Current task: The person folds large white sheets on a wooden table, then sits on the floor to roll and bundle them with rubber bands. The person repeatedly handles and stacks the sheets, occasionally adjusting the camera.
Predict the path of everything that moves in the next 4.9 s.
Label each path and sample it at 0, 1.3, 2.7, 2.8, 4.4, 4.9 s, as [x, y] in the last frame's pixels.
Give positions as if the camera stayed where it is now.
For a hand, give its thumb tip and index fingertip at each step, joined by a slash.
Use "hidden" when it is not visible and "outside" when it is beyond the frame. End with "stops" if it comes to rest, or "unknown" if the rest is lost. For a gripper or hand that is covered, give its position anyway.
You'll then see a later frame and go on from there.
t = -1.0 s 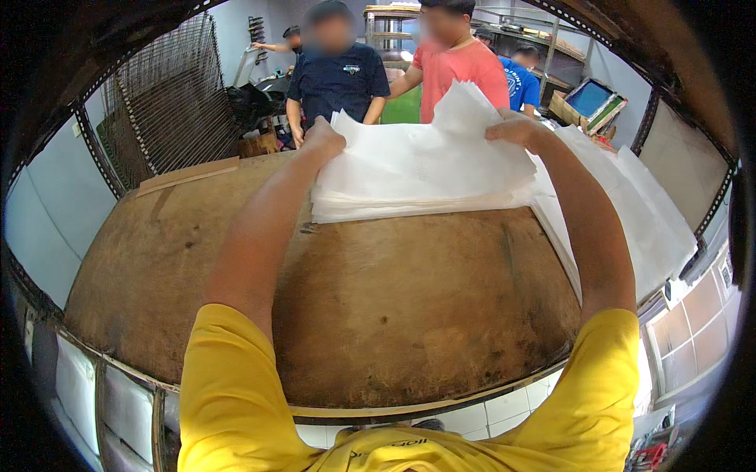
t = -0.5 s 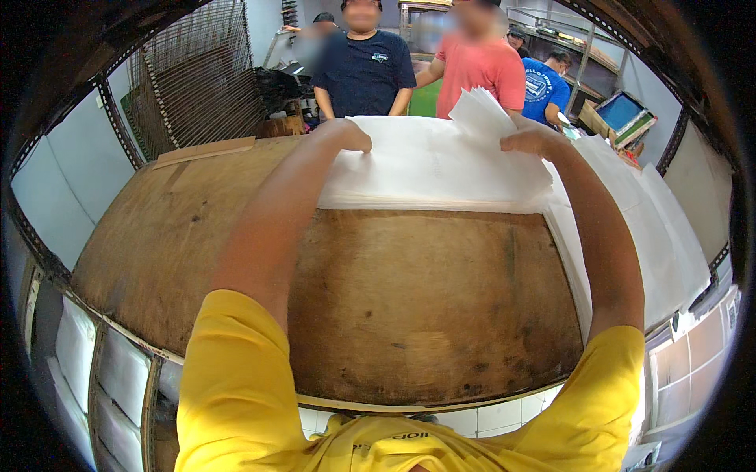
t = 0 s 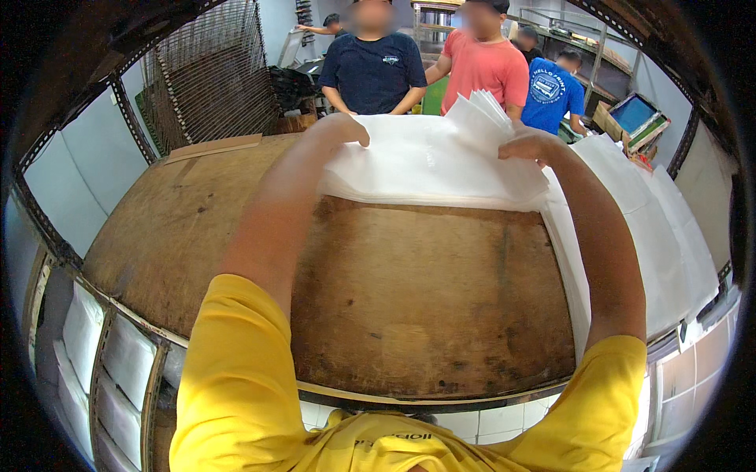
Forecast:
stack of white sheets: [432, 160] [325, 203] outside outside outside outside
left hand: [360, 146]/[350, 140] [246, 174]/[289, 166] outside outside [178, 439]/[305, 446] [187, 422]/[281, 449]
right hand: [498, 158]/[503, 135] [405, 159]/[411, 120] unknown

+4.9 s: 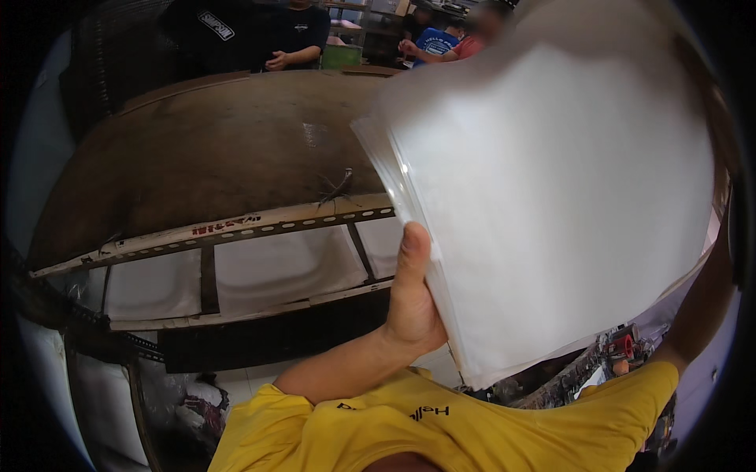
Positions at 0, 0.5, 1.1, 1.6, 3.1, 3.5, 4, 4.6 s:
stack of white sheets: [555, 201] [564, 192] [402, 117] [389, 135] [355, 99] [395, 59] [387, 61] [408, 56]
left hand: [422, 225]/[482, 213] [487, 238]/[500, 227] [345, 90]/[330, 107] [340, 96]/[317, 117] [355, 89]/[286, 61] [399, 89]/[310, 37] [391, 121]/[311, 55] [388, 127]/[311, 56]

